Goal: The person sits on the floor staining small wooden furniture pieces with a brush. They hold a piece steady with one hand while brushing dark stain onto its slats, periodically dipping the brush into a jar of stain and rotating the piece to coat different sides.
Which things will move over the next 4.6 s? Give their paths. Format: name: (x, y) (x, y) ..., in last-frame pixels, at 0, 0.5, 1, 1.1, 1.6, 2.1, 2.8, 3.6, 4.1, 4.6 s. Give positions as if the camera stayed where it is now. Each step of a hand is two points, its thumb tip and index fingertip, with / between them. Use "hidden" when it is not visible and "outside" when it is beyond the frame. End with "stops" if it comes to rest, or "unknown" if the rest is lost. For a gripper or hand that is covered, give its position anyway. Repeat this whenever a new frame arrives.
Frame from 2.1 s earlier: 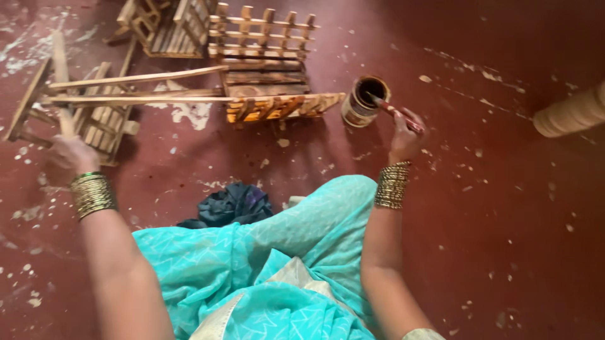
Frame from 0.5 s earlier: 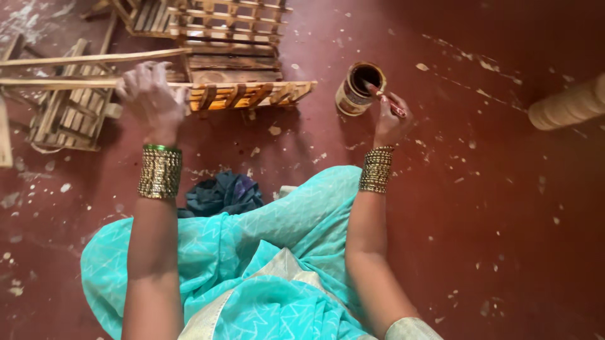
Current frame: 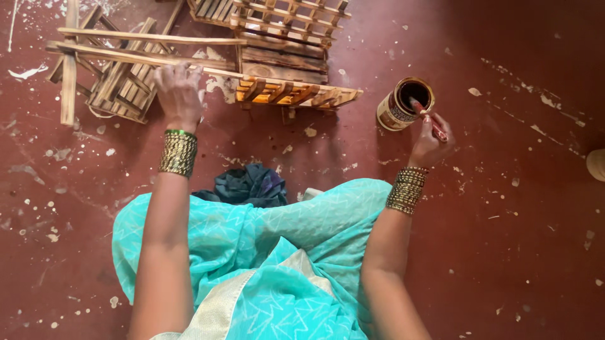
red-handled paintbrush: (428, 119) (429, 121) (427, 124) (426, 122) (428, 102) (440, 113) (437, 126) stops
left hand: (205, 84)/(199, 63) (219, 69)/(214, 59) (218, 75)/(213, 72) (215, 77)/(209, 75) (206, 83)/(205, 71) (197, 100)/(201, 59) (186, 87)/(201, 54) (196, 90)/(199, 48) (206, 84)/(182, 50) outside
right hand: (430, 116)/(435, 112) (430, 120)/(435, 115) (428, 124)/(433, 121) (426, 119)/(432, 117) (419, 87)/(425, 85) (451, 113)/(452, 109) (464, 142)/(460, 137) (459, 139)/(458, 135) stops

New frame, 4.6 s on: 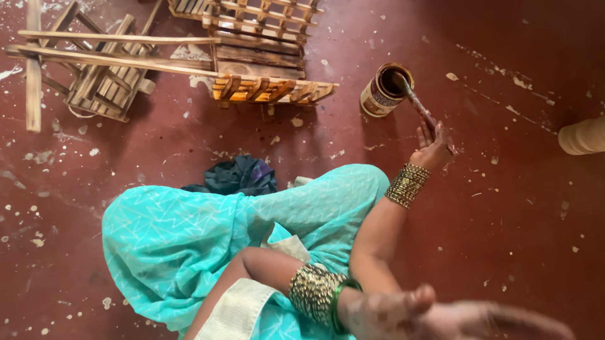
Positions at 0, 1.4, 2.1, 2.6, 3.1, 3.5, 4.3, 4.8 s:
wooden model cart with long shafts: (251, 64) (251, 64) (251, 64) (251, 64) (251, 59) (250, 63) (258, 53) (258, 51)
red-handled paintbrush: (423, 112) (418, 103) (417, 107) (370, 107) (356, 120) (357, 122) (338, 93) (327, 106)
left hand: outside/(510, 339) outside (110, 110)/(37, 75) (69, 108)/(15, 91) (59, 77)/(45, 86) (55, 73)/(27, 51) (41, 71)/(28, 77) (42, 70)/(28, 75)
right hand: (443, 121)/(442, 120) (436, 119)/(438, 114) (441, 116)/(438, 112) (402, 127)/(399, 121) (385, 133)/(379, 126) (385, 135)/(381, 129) (364, 122)/(362, 114) (351, 128)/(350, 121)

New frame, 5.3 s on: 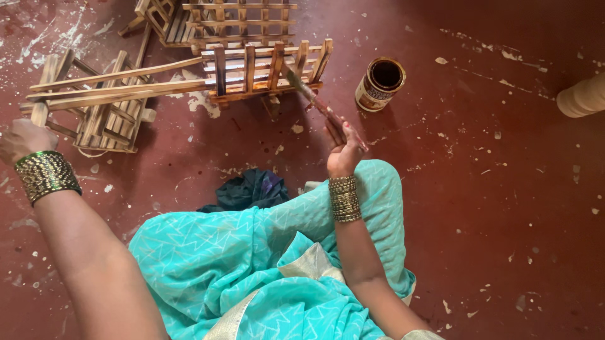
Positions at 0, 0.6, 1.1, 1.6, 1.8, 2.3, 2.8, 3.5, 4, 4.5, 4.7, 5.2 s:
red-handled paintbrush: (323, 108) (329, 102) (311, 110) (323, 114) (321, 104) (326, 112) (313, 118) (314, 115) (314, 116) (320, 117) (316, 117) (309, 121)
left hand: (49, 120)/(37, 126) (48, 121)/(38, 126) (52, 120)/(40, 126) (51, 118)/(42, 122) (53, 119)/(43, 125) (54, 120)/(41, 125) (56, 121)/(44, 126) (57, 122)/(47, 126) stops
right hand: (348, 125)/(345, 118) (343, 117)/(344, 109) (318, 125)/(320, 110) (330, 124)/(332, 110) (328, 118)/(330, 103) (333, 126)/(336, 112) (321, 129)/(323, 115) (323, 126)/(323, 112) (318, 125)/(319, 113) (329, 125)/(331, 114) (343, 131)/(340, 126) (329, 137)/(329, 128)

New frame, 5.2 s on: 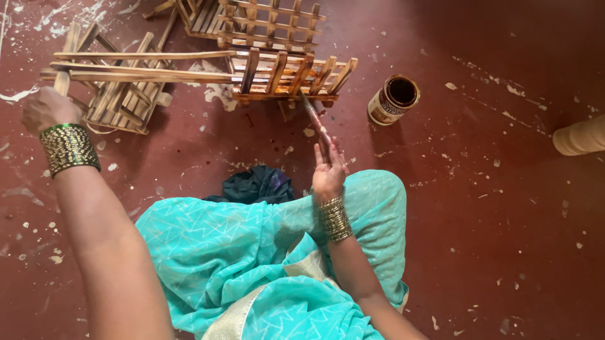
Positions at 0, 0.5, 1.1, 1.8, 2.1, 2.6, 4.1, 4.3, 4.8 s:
red-handled paintbrush: (319, 127) (333, 125) (325, 137) (319, 132) (323, 129) (308, 134) (291, 132) (304, 124) (297, 118)
right hand: (337, 145)/(337, 135) (352, 143)/(353, 127) (330, 151)/(327, 145) (323, 143)/(315, 140) (322, 147)/(318, 139) (314, 164)/(312, 153) (294, 150)/(289, 143) (306, 154)/(303, 142) (300, 141)/(297, 130)

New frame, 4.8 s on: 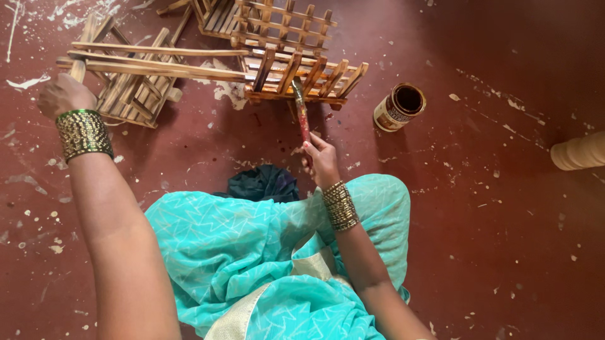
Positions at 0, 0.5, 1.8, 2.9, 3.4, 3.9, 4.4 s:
wooden model cart with long shafts: (289, 69) (288, 69) (289, 70) (290, 70) (286, 75) (278, 78) (276, 77)
red-handled paintbrush: (302, 121) (329, 131) (336, 119) (295, 114) (342, 138) (348, 137) (343, 129)
left hand: (78, 79)/(74, 90) (76, 79)/(73, 87) (78, 79)/(72, 87) (78, 79)/(75, 89) (82, 83)/(73, 85) (76, 88)/(65, 82) (78, 91)/(66, 84)
right hand: (305, 143)/(302, 132) (333, 151)/(328, 145) (336, 155)/(347, 134) (302, 152)/(308, 131) (348, 169)/(351, 155) (348, 161)/(347, 155) (345, 161)/(354, 144)

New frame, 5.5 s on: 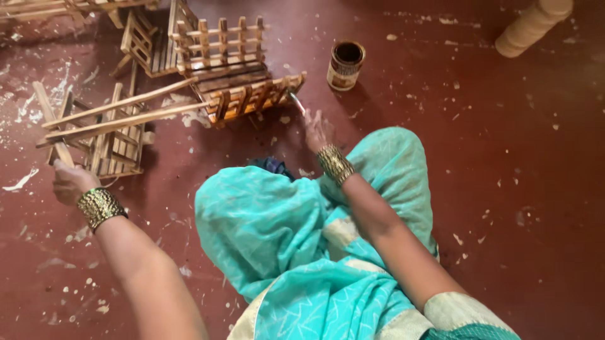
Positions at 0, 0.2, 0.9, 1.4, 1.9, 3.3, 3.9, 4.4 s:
wooden model cart with long shafts: (227, 83) (226, 82) (229, 92) (229, 92) (229, 96) (231, 95) (228, 96) (218, 85)
red-handled paintbrush: (302, 108) (305, 105) (308, 121) (334, 119) (377, 73) (373, 65) (396, 74) (392, 72)
left hand: (67, 155)/(53, 153) (67, 160)/(59, 160) (104, 149)/(9, 143) (164, 120)/(162, 126) (172, 115)/(175, 117) (173, 120)/(172, 116) (162, 120)/(161, 122) (145, 128)/(150, 130)
right hand: (309, 123)/(305, 101) (314, 129)/(311, 104) (320, 143)/(315, 122) (352, 147)/(356, 121) (395, 73)/(396, 69) (366, 58)/(369, 52) (406, 74)/(409, 70) (395, 77)/(401, 68)

